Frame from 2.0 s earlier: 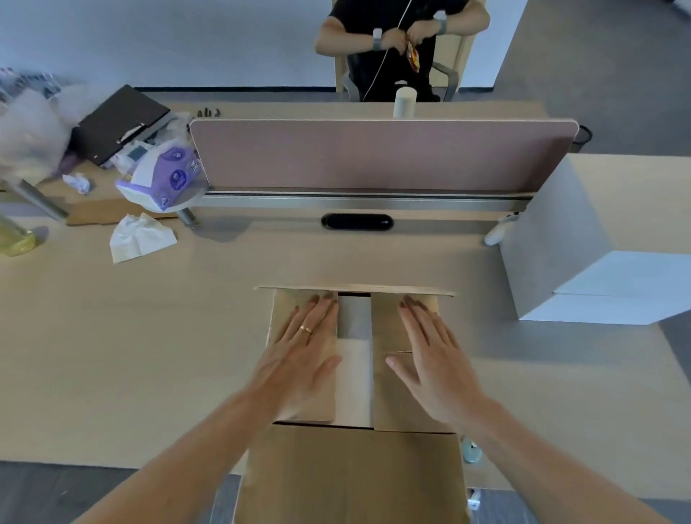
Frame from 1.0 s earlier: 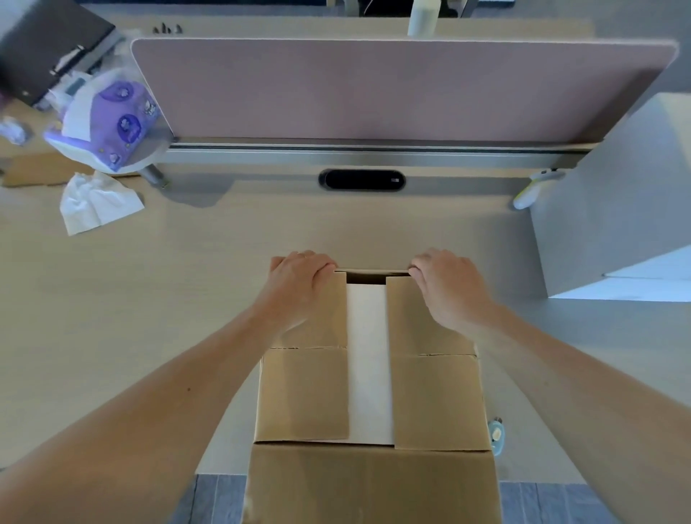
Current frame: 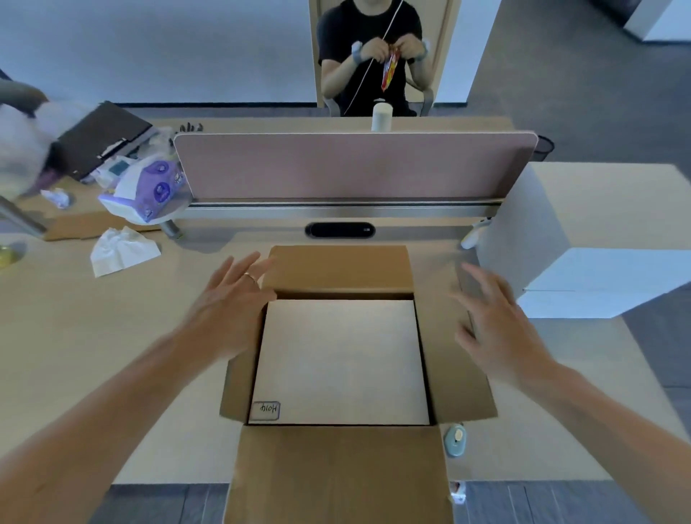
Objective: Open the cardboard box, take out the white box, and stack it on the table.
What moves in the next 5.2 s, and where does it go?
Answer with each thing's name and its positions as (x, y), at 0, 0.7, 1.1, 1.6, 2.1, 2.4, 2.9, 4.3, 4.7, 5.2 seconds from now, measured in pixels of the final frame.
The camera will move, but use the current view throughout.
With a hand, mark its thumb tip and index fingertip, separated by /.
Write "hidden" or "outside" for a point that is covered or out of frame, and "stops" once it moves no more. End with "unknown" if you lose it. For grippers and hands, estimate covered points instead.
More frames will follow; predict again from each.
brown cardboard box: (343, 384) (342, 383) (338, 346) stops
white box with blue-edged label: (340, 362) (340, 362) (340, 362) (341, 361) (339, 349) (335, 346) (340, 327) (592, 205) (584, 201) (574, 178)
left hand: (243, 325)/(274, 300) (246, 365)/(249, 362) (281, 353)/(267, 327) (292, 345)/(272, 318) (276, 327)/(266, 310) (275, 317)/(265, 298) (261, 293)/(256, 273) (658, 152)/(609, 125) outside/(663, 135) outside/(651, 114)
right hand: (464, 328)/(450, 298) (421, 372)/(436, 345) (398, 358)/(408, 346) (374, 341)/(404, 325) (380, 312)/(396, 305) (365, 317)/(376, 312) (390, 292)/(400, 288) outside outside outside

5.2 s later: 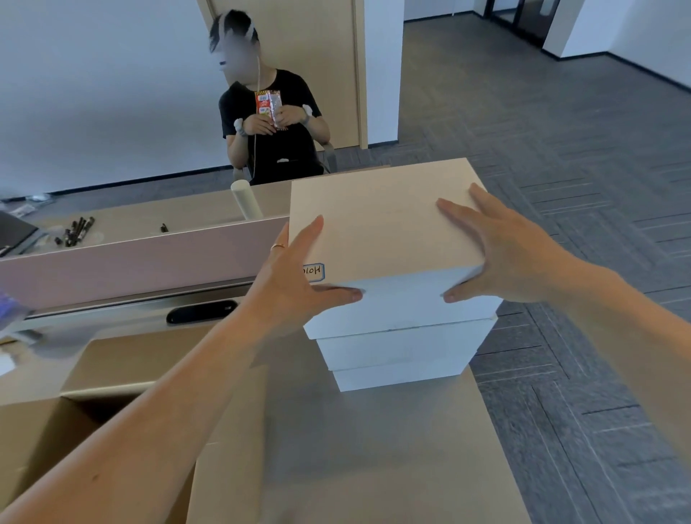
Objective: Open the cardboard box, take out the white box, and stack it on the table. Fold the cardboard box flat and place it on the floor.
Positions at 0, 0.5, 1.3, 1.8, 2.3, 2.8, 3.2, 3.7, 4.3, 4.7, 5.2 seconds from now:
brown cardboard box: (124, 448) (124, 448) (124, 448) (117, 469) (124, 468) (11, 338) (40, 458) (42, 424) (106, 454) stops
white box with blue-edged label: (391, 240) (391, 241) (425, 227) stops
left hand: (356, 296)/(320, 216) (361, 297)/(324, 216) (136, 428)/(131, 386) (44, 461)/(28, 432) (65, 374)/(71, 391) outside outside outside (16, 473)/(31, 469) (79, 461)/(81, 406) (132, 453)/(138, 408)
right hand: (440, 304)/(440, 194) (449, 302)/(449, 198) (199, 434)/(220, 372) (160, 401)/(212, 398) (181, 366)/(225, 382) (112, 303)/(121, 305) (149, 446)/(123, 436) (133, 419)/(127, 394) (154, 465)/(196, 449) (128, 480)/(185, 425) (148, 473)/(193, 434)

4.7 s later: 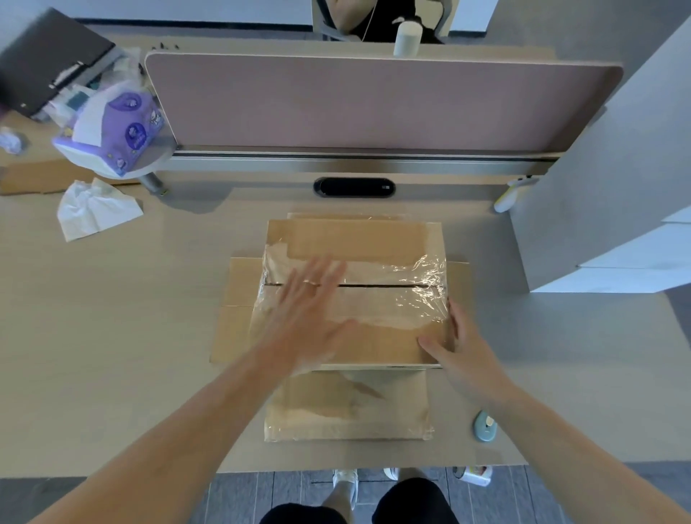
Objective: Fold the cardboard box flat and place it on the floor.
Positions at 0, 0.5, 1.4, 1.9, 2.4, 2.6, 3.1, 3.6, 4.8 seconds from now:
brown cardboard box: (351, 313) (355, 312) (378, 313) (374, 309) (382, 307) (388, 303) (397, 298) stops
small light-blue box cutter: (486, 427) (486, 427) (484, 423) (484, 350) (481, 306) (475, 295) (469, 286) (466, 279) (465, 278)
left hand: (353, 315)/(340, 258) (405, 315)/(394, 271) (405, 318)/(395, 275) (410, 316)/(398, 275) (432, 289)/(453, 261) (430, 294)/(452, 263) (441, 291)/(467, 258) (445, 293)/(456, 262) (449, 293)/(464, 260)
right hand: (415, 340)/(438, 297) (428, 337)/(442, 307) (473, 417)/(500, 415) (484, 338)/(495, 331) (480, 302)/(487, 292) (476, 287)/(481, 280) (470, 279)/(474, 271) (465, 275)/(470, 266) (465, 275)/(470, 264)

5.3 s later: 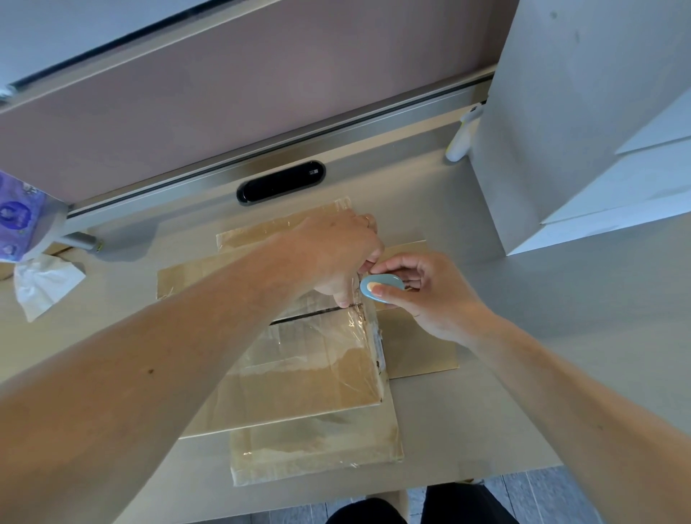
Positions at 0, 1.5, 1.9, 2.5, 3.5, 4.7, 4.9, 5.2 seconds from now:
brown cardboard box: (283, 344) (272, 338) (270, 343) (266, 347) (265, 347) (236, 371) (236, 369) (228, 369)
small light-blue box cutter: (381, 286) (415, 317) (397, 329) (390, 326) (425, 290) (126, 374) (128, 366) (125, 370)
left hand: (353, 307)/(364, 270) (370, 409)/(380, 352) (371, 411)/(370, 365) (370, 414)/(373, 368) (370, 413)/(369, 370) (123, 377)/(121, 366) (125, 365)/(122, 356) (123, 368)/(117, 362)
right hand: (371, 290)/(373, 274) (406, 315)/(408, 301) (397, 332)/(393, 317) (383, 337)/(388, 311) (413, 290)/(431, 278) (116, 324)/(135, 324) (121, 326)/(140, 319) (114, 319)/(136, 317)

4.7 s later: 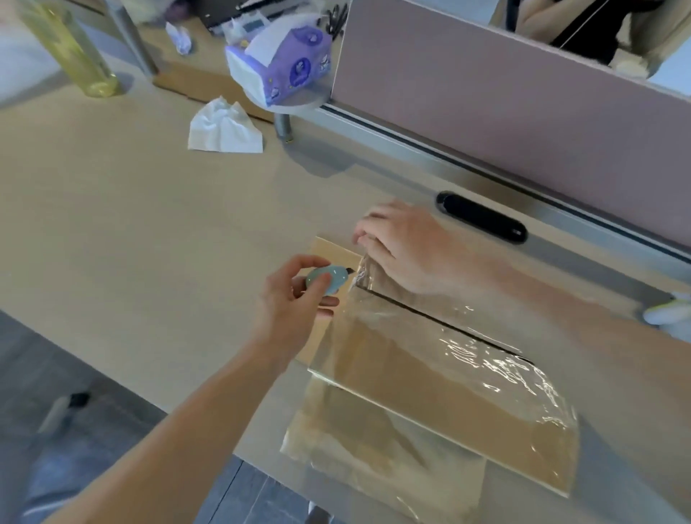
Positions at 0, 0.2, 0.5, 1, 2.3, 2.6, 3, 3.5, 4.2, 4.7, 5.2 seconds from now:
brown cardboard box: (437, 362) (440, 360) (437, 355) (441, 357) (442, 352) (442, 353) (444, 356) (447, 360) (447, 354) (454, 350) (452, 347)
small light-blue box cutter: (326, 279) (331, 273) (334, 277) (341, 264) (350, 262) (353, 266) (351, 273) (347, 291) (310, 303) (324, 314) (333, 319)
left hand: (320, 279)/(329, 269) (328, 271)/(335, 262) (331, 273)/(338, 265) (338, 261)/(347, 254) (344, 251)/(361, 256) (347, 254)/(363, 258) (356, 259)/(364, 269) (353, 277)/(363, 285) (313, 292)/(318, 294) (335, 313)/(339, 302) (337, 331)/(344, 311)
right hand: (364, 235)/(360, 243) (356, 237)/(374, 245) (356, 228)/(375, 242) (342, 224)/(384, 245) (349, 216)/(378, 243) (349, 217)/(377, 246) (350, 221)/(382, 249) (350, 224)/(386, 249) (358, 255)/(370, 261) (348, 398)/(351, 346) (346, 388)/(353, 344)

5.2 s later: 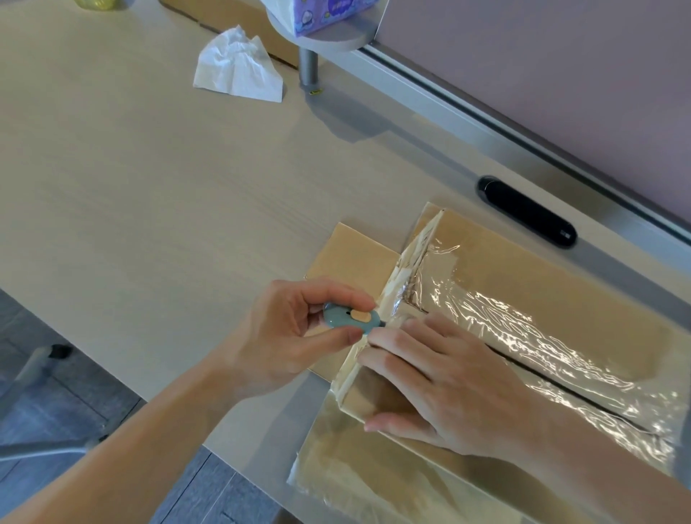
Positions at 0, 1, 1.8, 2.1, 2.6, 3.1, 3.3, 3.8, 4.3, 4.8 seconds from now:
brown cardboard box: (507, 378) (515, 378) (523, 388) (527, 387) (523, 384) (526, 380) (519, 385) (524, 382) (519, 382) (540, 387)
small light-blue box cutter: (352, 318) (366, 309) (309, 233) (361, 321) (377, 309) (384, 303) (329, 237) (376, 305) (390, 301) (368, 264)
left hand: (356, 334)/(367, 309) (376, 326)/(386, 298) (334, 248)/(324, 220) (371, 338)/(378, 310) (396, 327)/(392, 300) (395, 295)/(392, 312) (329, 229)/(337, 238) (388, 302)/(388, 314) (402, 291)/(399, 305) (375, 255)/(384, 267)
right hand: (361, 410)/(372, 352) (361, 406)/(375, 352) (367, 412)/(382, 358) (371, 405)/(387, 352) (372, 408)/(386, 350) (373, 407)/(387, 354) (367, 423)/(381, 368) (370, 413)/(377, 350) (368, 412)/(383, 357) (378, 418)/(382, 362)

